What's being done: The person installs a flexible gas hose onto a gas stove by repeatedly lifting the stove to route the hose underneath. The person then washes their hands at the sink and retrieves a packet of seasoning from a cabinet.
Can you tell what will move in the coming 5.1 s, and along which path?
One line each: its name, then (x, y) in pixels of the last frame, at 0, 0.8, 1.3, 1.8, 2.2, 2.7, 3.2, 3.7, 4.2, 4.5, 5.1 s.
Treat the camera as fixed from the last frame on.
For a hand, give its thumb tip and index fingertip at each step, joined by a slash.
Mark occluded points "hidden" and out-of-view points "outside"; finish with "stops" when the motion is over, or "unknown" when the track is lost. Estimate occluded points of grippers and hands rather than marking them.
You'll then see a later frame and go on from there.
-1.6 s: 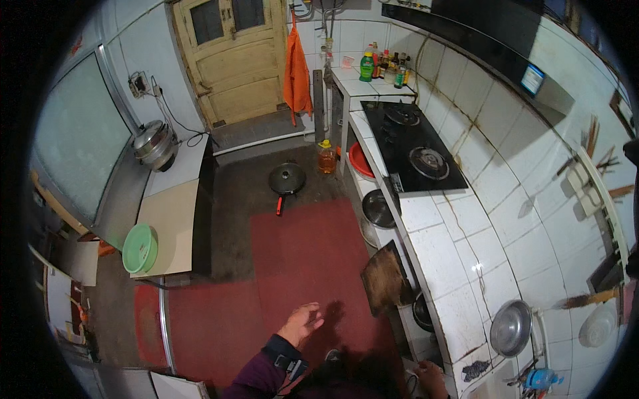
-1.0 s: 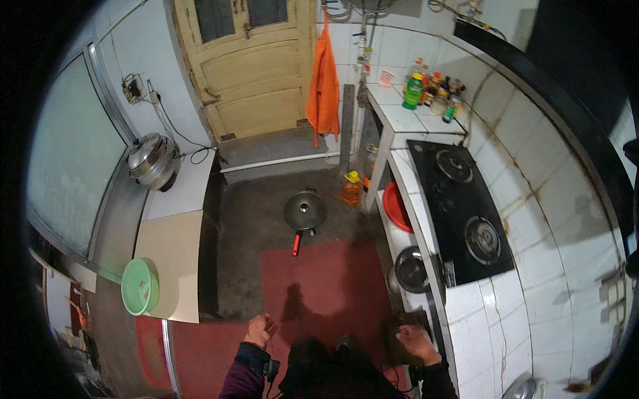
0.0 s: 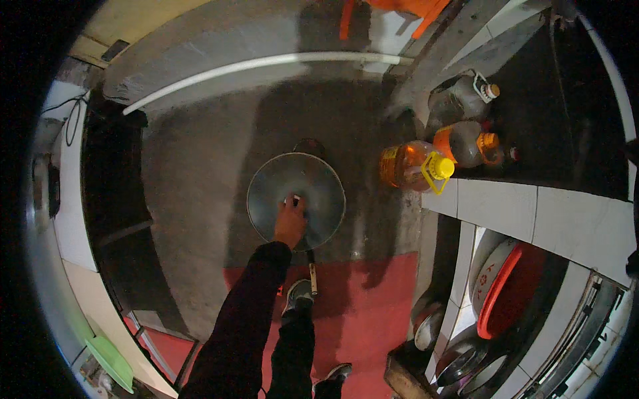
round glass pot lid: (296, 200) outside hidden hidden hidden hidden hidden hidden outside outside hidden
left hand: (298, 215)/(301, 199) outside outside outside outside outside outside outside outside outside outside

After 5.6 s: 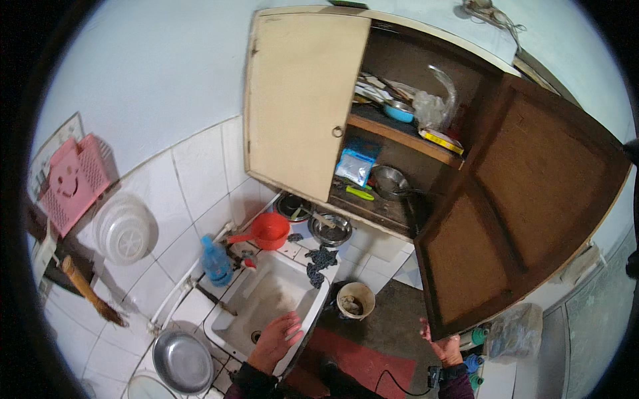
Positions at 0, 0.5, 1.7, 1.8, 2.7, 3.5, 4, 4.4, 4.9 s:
blue and white seasoning packet: (356, 163) (356, 163) (302, 280) (274, 314) (238, 390) (242, 389) (238, 387) (244, 383) (224, 356)
cream wooden cabinet door with brown inner panels: (519, 204) (508, 193) stops
left hand: (290, 322)/(291, 313) (319, 260)/(322, 258) (262, 327)/(267, 322) (247, 335)/(253, 330) (229, 389)/(232, 390) (244, 386)/(248, 387) (237, 389)/(228, 389) (230, 387)/(231, 385) (208, 373)/(209, 368)
right hand: (450, 318)/(431, 315) (376, 246)/(372, 238) (329, 274)/(329, 270) (301, 305)/(300, 302) (256, 385)/(251, 381) (251, 381)/(251, 379) (248, 378)/(247, 376) (260, 373)/(235, 363) (247, 339)/(240, 333)

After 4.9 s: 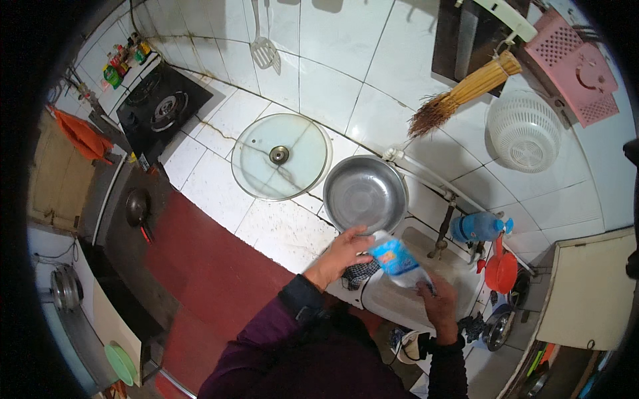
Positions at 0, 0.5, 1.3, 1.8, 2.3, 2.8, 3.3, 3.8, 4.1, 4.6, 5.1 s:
blue and white seasoning packet: (396, 260) (405, 221) (405, 221) (403, 225) (417, 264) (420, 295) (551, 368) (565, 346) (565, 346) (559, 345) (554, 343)
cream cabinet door with ring pull: (584, 294) (584, 294) (584, 294) (584, 294) (584, 294) (584, 294) (584, 294) (584, 294) (584, 294) (616, 312) (614, 287)
left hand: (369, 238)/(368, 233) (391, 243)/(397, 227) (390, 245)/(398, 227) (390, 247)/(397, 226) (397, 255)/(407, 246) (410, 275)/(416, 264) (422, 289)/(425, 283) (382, 261)/(382, 256) (408, 280)/(408, 277) (518, 364)/(535, 352) (560, 338)/(564, 336)
right hand: (420, 286)/(423, 276) (423, 245)/(428, 229) (422, 241)/(425, 226) (421, 247)/(427, 234) (401, 271)/(412, 262) (429, 317)/(430, 306) (546, 387)/(540, 384) (540, 376)/(544, 378) outside outside outside

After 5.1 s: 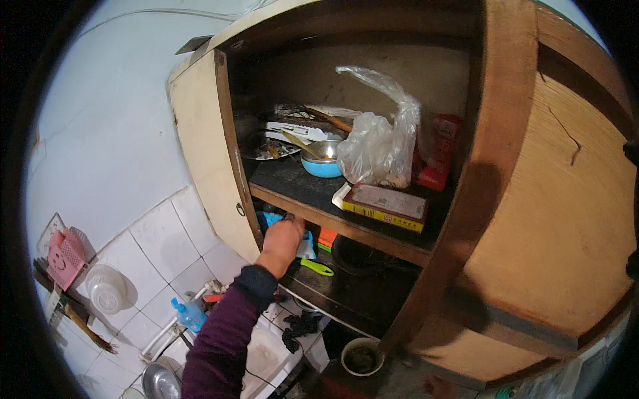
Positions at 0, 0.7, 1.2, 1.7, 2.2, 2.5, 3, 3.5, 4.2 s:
blue and white seasoning packet: (298, 239) (306, 219) (304, 231) (304, 231) hidden hidden hidden hidden hidden
left hand: (293, 231)/(295, 221) (345, 214)/(346, 203) (324, 278)/(318, 259) outside outside unknown
right hand: (432, 377)/(430, 375) (451, 381)/(448, 382) (474, 381)/(472, 380) outside outside outside unknown

